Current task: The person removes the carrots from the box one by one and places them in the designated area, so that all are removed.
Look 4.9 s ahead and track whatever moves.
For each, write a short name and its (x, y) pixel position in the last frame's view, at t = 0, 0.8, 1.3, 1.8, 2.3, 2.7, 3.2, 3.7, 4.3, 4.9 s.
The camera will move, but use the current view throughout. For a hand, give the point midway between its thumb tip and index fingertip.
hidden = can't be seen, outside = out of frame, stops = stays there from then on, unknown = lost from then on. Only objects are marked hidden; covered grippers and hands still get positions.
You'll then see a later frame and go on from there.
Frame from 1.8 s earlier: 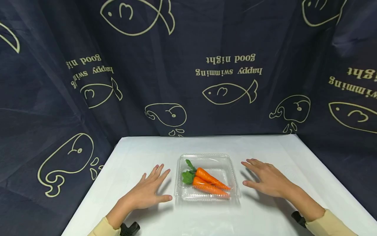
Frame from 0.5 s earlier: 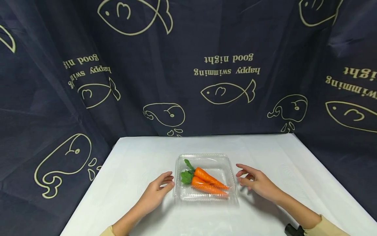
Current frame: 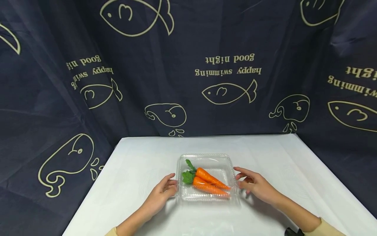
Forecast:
left hand: (177, 181) (179, 187) stops
right hand: (237, 176) (236, 181) (235, 182) (235, 183) (235, 185) stops

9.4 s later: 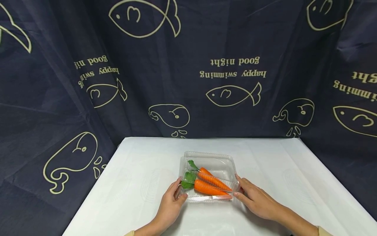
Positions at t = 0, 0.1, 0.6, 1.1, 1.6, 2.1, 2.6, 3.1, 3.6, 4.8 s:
clear plastic clamshell box: (209, 176) (209, 177) (209, 176) (208, 176) (209, 175) (209, 175) (209, 172) (209, 169) (209, 167) (209, 164)
right hand: (235, 185) (235, 185) (236, 183) (235, 183) (240, 178) (239, 166) (237, 155) (237, 148) (236, 144) (234, 137)

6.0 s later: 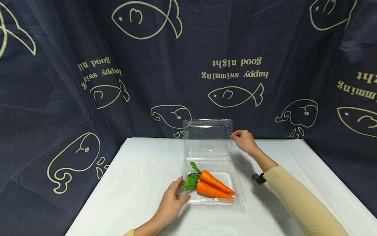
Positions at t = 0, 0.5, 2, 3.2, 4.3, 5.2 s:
clear plastic clamshell box: (210, 165) (210, 165) (210, 171) stops
right hand: (233, 137) (232, 138) (232, 146) (230, 148) (230, 150) (222, 159)

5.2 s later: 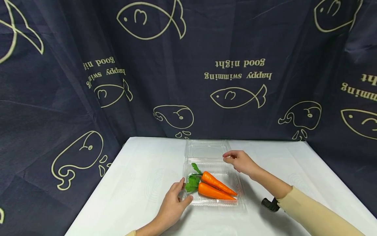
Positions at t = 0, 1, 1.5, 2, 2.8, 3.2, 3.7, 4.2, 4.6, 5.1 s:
orange carrot with green leaves: (212, 192) (212, 192) (212, 192) (212, 192) (210, 191) (206, 191) stops
right hand: (224, 159) (215, 177) (212, 182) (215, 190) (214, 194) (213, 195) (210, 195) stops

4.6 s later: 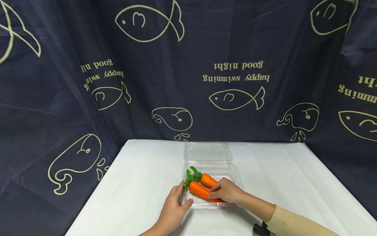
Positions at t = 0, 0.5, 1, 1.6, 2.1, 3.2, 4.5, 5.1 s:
orange carrot with green leaves: (203, 192) (203, 192) (204, 191) (204, 190) (205, 186) (218, 171) (242, 154) (253, 153)
right hand: (208, 197) (208, 197) (209, 196) (210, 194) (211, 191) (224, 176) (246, 160) (256, 158)

